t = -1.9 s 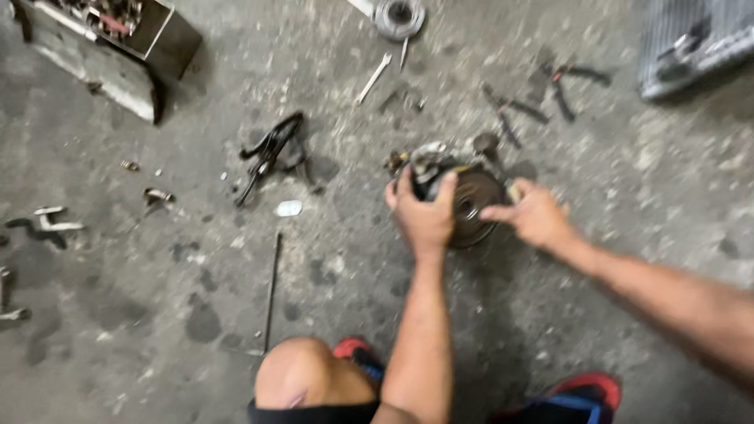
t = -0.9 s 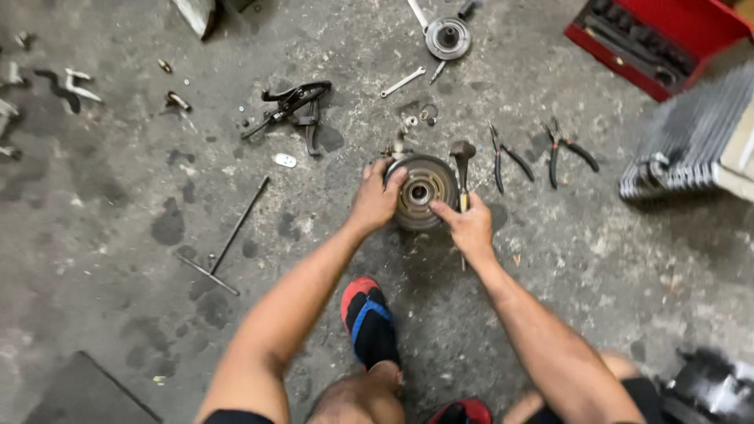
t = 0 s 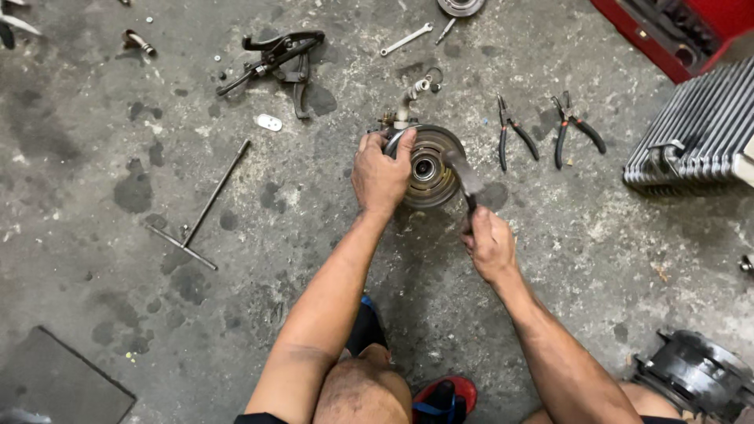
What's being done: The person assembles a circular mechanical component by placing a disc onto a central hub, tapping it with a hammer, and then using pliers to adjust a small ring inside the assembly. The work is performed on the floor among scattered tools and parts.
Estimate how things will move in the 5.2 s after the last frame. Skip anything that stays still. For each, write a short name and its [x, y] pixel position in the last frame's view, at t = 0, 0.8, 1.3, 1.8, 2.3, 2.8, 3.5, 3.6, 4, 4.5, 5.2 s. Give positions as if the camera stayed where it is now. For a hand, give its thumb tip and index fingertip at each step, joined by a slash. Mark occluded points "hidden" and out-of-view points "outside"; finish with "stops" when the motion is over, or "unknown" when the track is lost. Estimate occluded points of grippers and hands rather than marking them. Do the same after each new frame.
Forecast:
claw hammer: [471, 200] [470, 194] [455, 208] [456, 222] [474, 221] [479, 220] [478, 196] [482, 193] [463, 191] [459, 198] [457, 215]
left hand: [414, 131]/[390, 142] [385, 127]/[381, 138] [372, 137]/[381, 142] stops
right hand: [483, 212]/[467, 234] [469, 201]/[463, 222] [464, 218]/[455, 240] [465, 237]/[456, 256] [489, 230]/[479, 259] [490, 227]/[478, 255] [491, 207]/[482, 239] [494, 202]/[479, 228] [473, 201]/[471, 220] [469, 202]/[463, 226] [468, 227]/[466, 253]

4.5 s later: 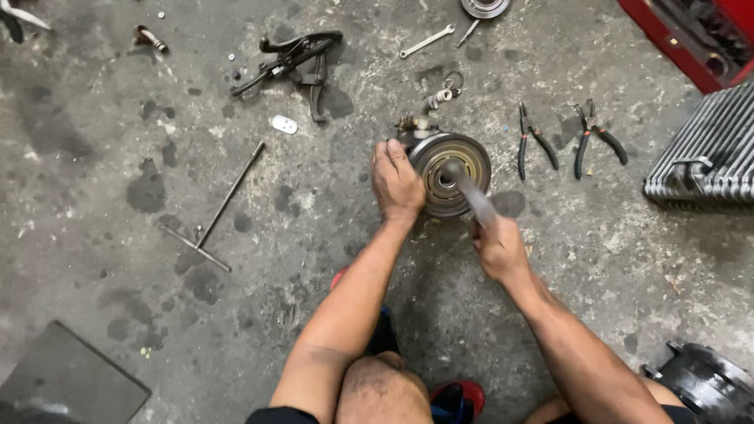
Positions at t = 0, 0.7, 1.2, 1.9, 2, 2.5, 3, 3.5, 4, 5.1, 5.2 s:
claw hammer: [477, 206] [474, 223] [480, 235] [510, 218] [494, 207] [487, 198] [495, 202] [488, 201] [496, 204] [476, 203] [480, 202]
left hand: [393, 144]/[400, 151] [391, 145]/[397, 149] [391, 142]/[396, 149] [394, 149]/[398, 154] [395, 149]/[395, 153] [396, 149]/[396, 154] [397, 148]/[390, 148] [396, 150]/[396, 155] [444, 109]/[423, 121] [410, 137]/[399, 139] [408, 135]/[395, 134]
right hand: [489, 212]/[479, 234] [485, 236]/[481, 260] [494, 245]/[483, 274] [529, 234]/[501, 245] [504, 219]/[494, 246] [502, 209]/[496, 231] [507, 211]/[499, 232] [504, 209]/[498, 228] [508, 213]/[493, 238] [484, 207]/[478, 235] [491, 215]/[473, 228]

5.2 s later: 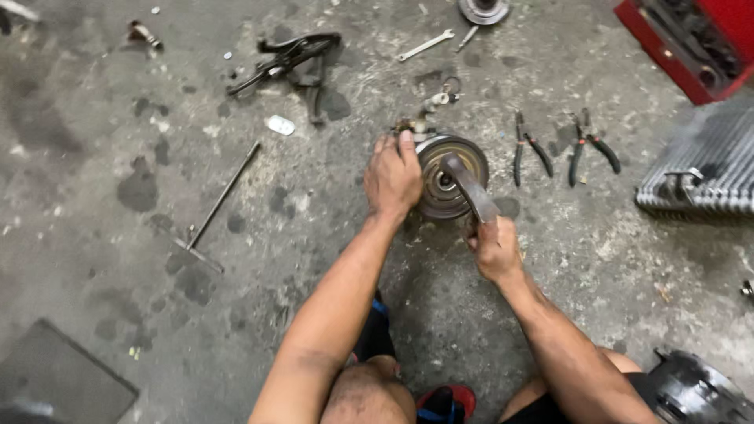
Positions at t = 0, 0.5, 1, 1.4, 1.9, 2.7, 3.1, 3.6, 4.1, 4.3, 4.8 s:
claw hammer: [477, 200] [491, 240] [524, 241] [529, 229] [546, 205] [506, 207] [485, 221] [497, 220] [540, 216] [537, 218] [587, 196]
left hand: [406, 131]/[394, 132] [407, 133]/[398, 136] [408, 133]/[398, 136] [409, 132]/[400, 137] [412, 135]/[398, 137] [437, 122]/[412, 132] [435, 122]/[413, 135] [434, 122]/[411, 129] [427, 119]/[411, 128] stops
right hand: [488, 213]/[470, 226] [498, 248]/[482, 272] [502, 245]/[488, 273] [502, 233]/[492, 263] [510, 219]/[495, 241] [491, 229]/[485, 251] [481, 241]/[471, 265] [479, 253]/[470, 269] [509, 245]/[491, 266] [504, 238]/[490, 263] [525, 220]/[497, 237]

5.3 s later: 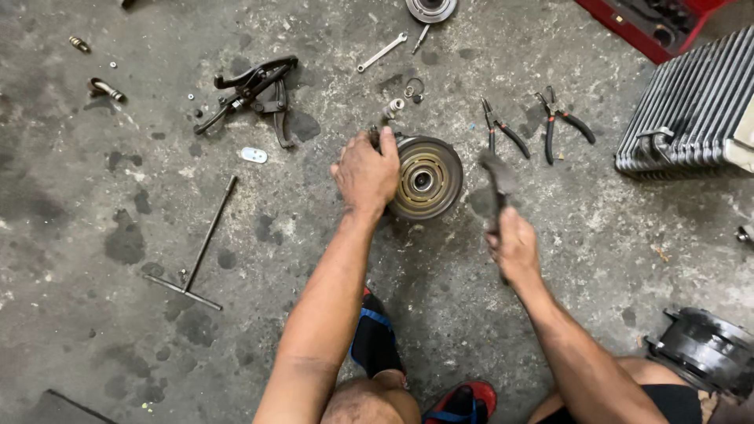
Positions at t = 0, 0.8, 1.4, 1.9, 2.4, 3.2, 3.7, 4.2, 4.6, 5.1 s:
compressor with round pulley disc: [423, 178] [417, 165] [409, 159] stops
small metal snap ring: [415, 87] [415, 87] [467, 110] [444, 155] [439, 173] [458, 176] [464, 179] [407, 170] [373, 162] [365, 158]
long-nose snap ring pliers with black and orange handles: [498, 127] [498, 127] [498, 127] [498, 127] [498, 127] [498, 127] [498, 127] [498, 127] [492, 110] [499, 114]
left hand: [387, 131]/[370, 138] [388, 129]/[372, 131] [412, 140]/[393, 118] [433, 154]/[417, 125] [449, 192]/[425, 185] [467, 193]/[453, 191] [455, 181]/[451, 194] [415, 182]/[408, 174] [383, 171]/[373, 164] [380, 166]/[363, 145]
right hand: [509, 213]/[494, 233] [434, 84]/[413, 65] [479, 119]/[481, 123] [449, 144]/[452, 148] [446, 170]/[455, 180] [468, 168]/[468, 188] [470, 180]/[468, 195] [488, 139]/[484, 139] [470, 166]/[494, 129] [488, 117]/[506, 110]

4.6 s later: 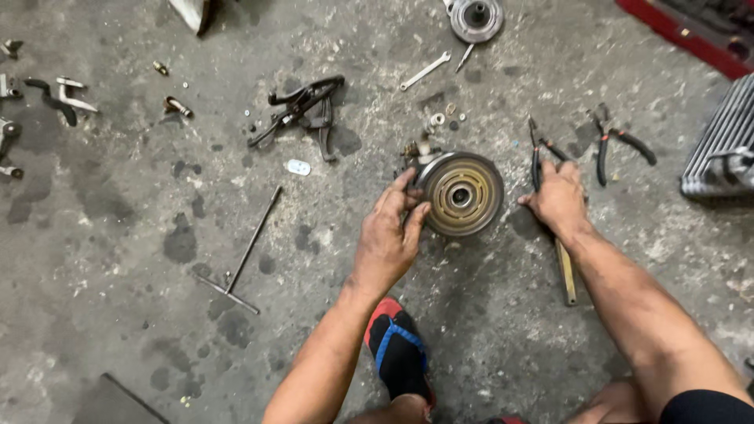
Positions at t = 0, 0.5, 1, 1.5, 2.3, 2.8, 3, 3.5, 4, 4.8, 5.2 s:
small metal snap ring: [417, 198] [410, 194] [445, 203] [449, 205] [422, 186] [420, 189] [449, 195] [454, 193] [427, 180] [430, 186] [428, 188]
long-nose snap ring pliers with black and orange handles: [541, 150] [550, 153] [473, 182] [479, 177] [448, 202] [494, 163] [479, 167] [475, 214] [464, 188] [526, 203] [452, 200]
left hand: [426, 207]/[417, 200] [424, 202]/[408, 181] [436, 201]/[438, 201] [440, 213]/[442, 218] [425, 198]/[421, 200] [425, 191]/[418, 193] [442, 196]/[433, 208] [456, 193]/[458, 210] [429, 186]/[425, 180] [430, 198]/[425, 199] [429, 197]/[424, 200]
right hand: [518, 203]/[545, 167] [538, 155]/[559, 149] [450, 211]/[451, 201] [455, 207]/[457, 201] [462, 224]/[462, 217] [482, 192]/[472, 189] [456, 202]/[457, 196] [460, 216]/[471, 213] [460, 204]/[455, 212] [492, 215]/[478, 214] [462, 220]/[469, 211]

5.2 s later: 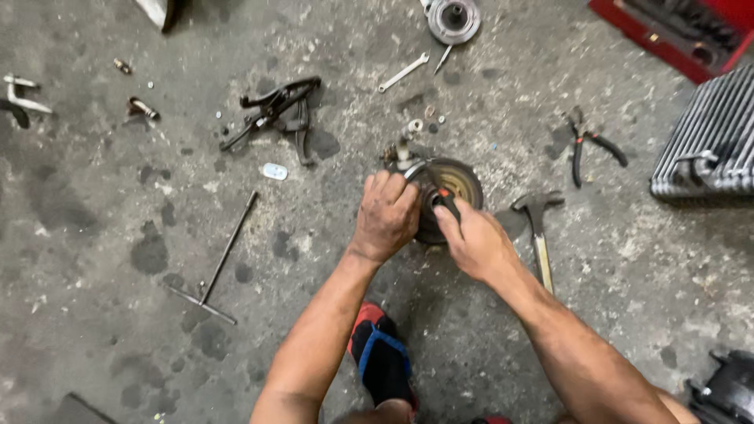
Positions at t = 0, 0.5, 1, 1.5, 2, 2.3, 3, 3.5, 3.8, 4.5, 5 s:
small metal snap ring: [417, 181] [415, 180] [417, 183] [441, 191] [424, 176] [422, 178] [429, 184] [444, 187] [427, 193] [416, 178] [415, 188]
long-nose snap ring pliers with black and orange handles: [443, 193] [438, 196] [471, 195] [494, 148] [441, 202] [455, 200] [508, 172] [501, 173] [463, 193] [439, 181] [438, 202]
left hand: [419, 191]/[414, 194] [418, 190]/[413, 193] [422, 188]/[412, 190] [433, 198]/[425, 190] [422, 194]/[418, 190] [422, 191]/[420, 183] [425, 192]/[417, 184] [439, 187]/[432, 196] [427, 181]/[429, 204] [419, 190]/[411, 191] [418, 196]/[410, 200]
right hand: [453, 215]/[460, 204] [445, 217]/[455, 220] [462, 206]/[457, 199] [457, 181]/[453, 184] [455, 219]/[456, 231] [459, 220]/[457, 228] [493, 207]/[478, 209] [450, 197]/[450, 188] [433, 213]/[436, 211] [459, 205]/[451, 209] [448, 217]/[452, 211]

